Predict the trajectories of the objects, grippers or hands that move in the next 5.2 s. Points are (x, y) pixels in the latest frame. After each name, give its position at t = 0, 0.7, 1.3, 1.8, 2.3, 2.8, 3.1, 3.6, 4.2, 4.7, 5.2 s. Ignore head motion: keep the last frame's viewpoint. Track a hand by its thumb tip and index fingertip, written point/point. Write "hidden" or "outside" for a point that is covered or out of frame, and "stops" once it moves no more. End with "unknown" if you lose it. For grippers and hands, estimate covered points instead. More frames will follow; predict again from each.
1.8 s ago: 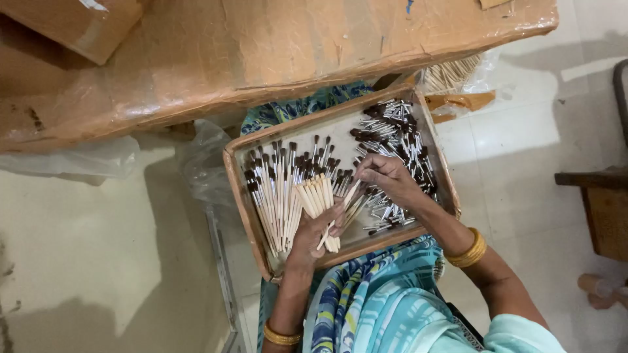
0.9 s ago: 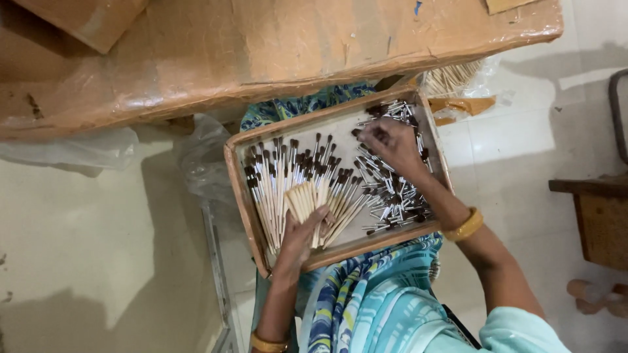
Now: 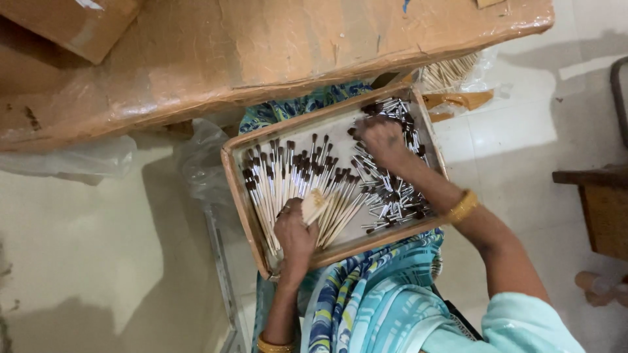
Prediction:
bundle of bare wooden handles: (311, 208) (314, 205) (299, 220) (306, 211) (310, 210) (333, 220) (300, 222) (315, 204) (317, 215) (305, 210) (320, 204)
brush head with metal ferrule: (357, 129) (361, 163) hidden hidden hidden hidden hidden hidden hidden hidden hidden
brush head with metal ferrule: hidden hidden hidden (358, 162) (356, 169) (353, 173) hidden hidden hidden hidden hidden
left hand: (309, 216)/(308, 204) (331, 206)/(336, 195) (312, 225)/(312, 221) (323, 207)/(327, 200) (329, 207)/(333, 199) (336, 221)/(334, 201) (312, 226)/(312, 217) (333, 205)/(337, 192) (323, 217)/(319, 205) (324, 206)/(326, 199) (346, 203)/(345, 196)
right hand: (361, 135)/(358, 125) (364, 157)/(361, 159) (356, 126)/(352, 117) (354, 169)/(351, 168) (357, 169)/(356, 168) (350, 177)/(348, 178) (379, 126)/(370, 115) (360, 158)/(355, 159) (355, 147)/(355, 141) (380, 125)/(371, 114) (360, 171)/(359, 171)

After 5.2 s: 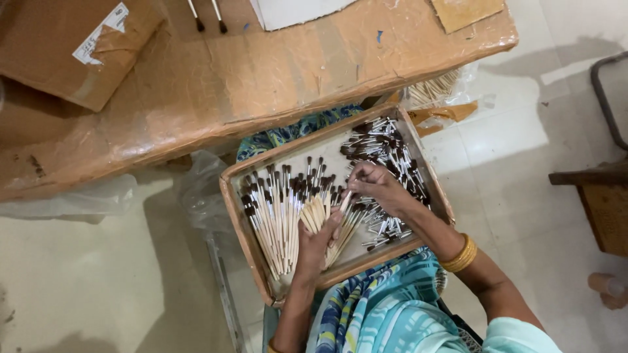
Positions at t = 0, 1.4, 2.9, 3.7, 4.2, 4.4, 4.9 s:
bundle of bare wooden handles: (316, 220) (310, 224) (312, 225) (291, 238) (314, 228) (312, 230) (328, 227)
left hand: (340, 217)/(340, 210) (324, 222)/(331, 209) (330, 222)/(332, 212) (303, 240)/(286, 234) (329, 225)/(334, 213) (334, 226)/(336, 217) (333, 231)/(329, 213)
right hand: (352, 184)/(351, 185) (348, 179)/(344, 182) (354, 181)/(349, 185) (370, 192)/(363, 201) (355, 178)/(352, 183) (350, 184)/(350, 187) (349, 190)/(349, 189)

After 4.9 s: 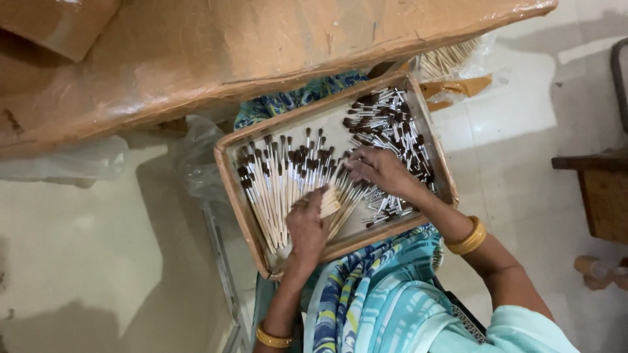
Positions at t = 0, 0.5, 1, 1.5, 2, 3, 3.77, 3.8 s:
bundle of bare wooden handles: (327, 203) (308, 214) (308, 204) (331, 207) (297, 217) (329, 211) (289, 215) (290, 216)
brush head with metal ferrule: hidden hidden (357, 153) (352, 169) hidden hidden hidden hidden
left hand: (332, 207)/(329, 188) (312, 225)/(307, 199) (327, 203)/(331, 190) (330, 209)/(330, 197) (311, 214)/(313, 206) (331, 209)/(332, 194) (301, 219)/(306, 208) (301, 218)/(306, 208)
right hand: (351, 165)/(352, 164) (368, 142)/(369, 135) (356, 156)/(353, 154) (346, 173)/(346, 179) (352, 129)/(359, 122) (343, 172)/(344, 178) (363, 143)/(359, 137) (358, 141)/(357, 138)

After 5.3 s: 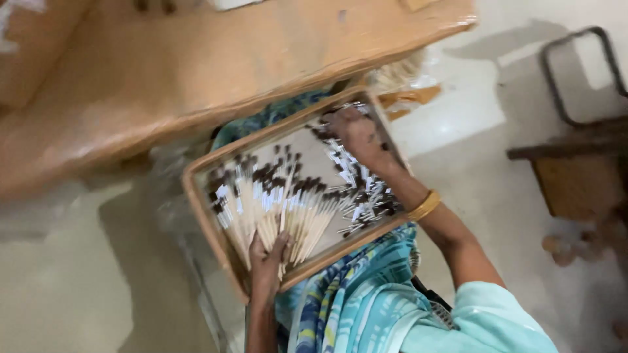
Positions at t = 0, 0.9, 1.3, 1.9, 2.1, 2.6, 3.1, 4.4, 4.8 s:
bundle of bare wooden handles: (268, 236) (291, 226) (277, 230) (292, 217) (299, 221) (276, 236) (290, 220) (272, 233) (283, 219)
left hand: (284, 232)/(281, 220) (294, 230)/(292, 214) (288, 225)/(291, 224) (307, 219)/(313, 211) (310, 219)/(311, 208) (288, 234)/(287, 230) (305, 215)/(307, 204) (282, 236)/(286, 227) (298, 221)/(301, 206)
right hand: (338, 128)/(329, 119) (340, 150)/(324, 148) (327, 135)/(331, 133) (323, 182)/(323, 185) (321, 190)/(320, 191) (337, 147)/(327, 136) (329, 163)/(328, 161) (331, 145)/(321, 135) (317, 171)/(316, 175)

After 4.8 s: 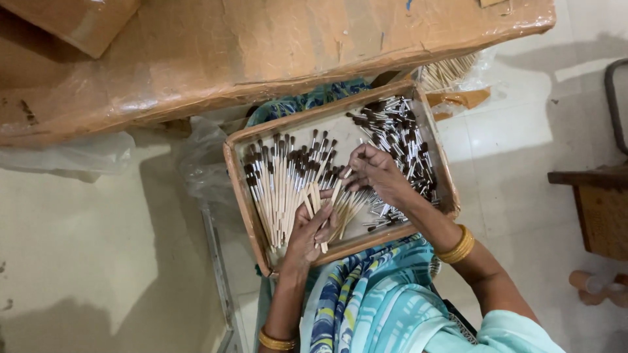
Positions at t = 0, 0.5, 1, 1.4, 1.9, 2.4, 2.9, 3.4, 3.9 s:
bundle of bare wooden handles: (314, 203) (330, 211) (303, 212) (321, 206) (317, 206) (309, 208) (327, 210) (301, 218) (324, 221)
left hand: (328, 206)/(333, 193) (332, 219)/(332, 197) (314, 214)/(312, 201) (333, 205)/(341, 196) (318, 212)/(315, 196) (319, 212)/(318, 195) (338, 206)/(342, 199) (310, 220)/(313, 208) (324, 209)/(332, 202)
right hand: (354, 160)/(353, 164) (347, 177)/(348, 184) (357, 136)/(362, 128) (357, 165)/(357, 170) (345, 160)/(350, 163) (357, 133)/(361, 121) (358, 171)/(357, 173) (358, 155)/(364, 149) (353, 160)/(350, 161)

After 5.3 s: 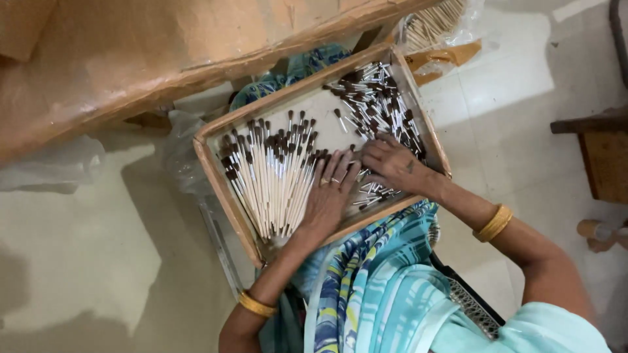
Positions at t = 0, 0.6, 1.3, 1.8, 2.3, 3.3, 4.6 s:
bunch of assembled paintbrushes: (278, 176) (272, 175) (278, 187) (273, 189) (305, 191) (308, 183) (325, 187)
left hand: (362, 196)/(355, 161) (338, 184)/(336, 155) (284, 212)/(256, 186) (279, 174)/(217, 167) (308, 198)/(294, 172) (315, 166)/(299, 157) (334, 185)/(318, 168)
right hand: (372, 185)/(367, 163) (364, 181)/(356, 168) (343, 203)/(339, 191) (313, 209)/(310, 197) (304, 193)/(305, 184) (314, 191)/(321, 162) (325, 205)/(330, 168)

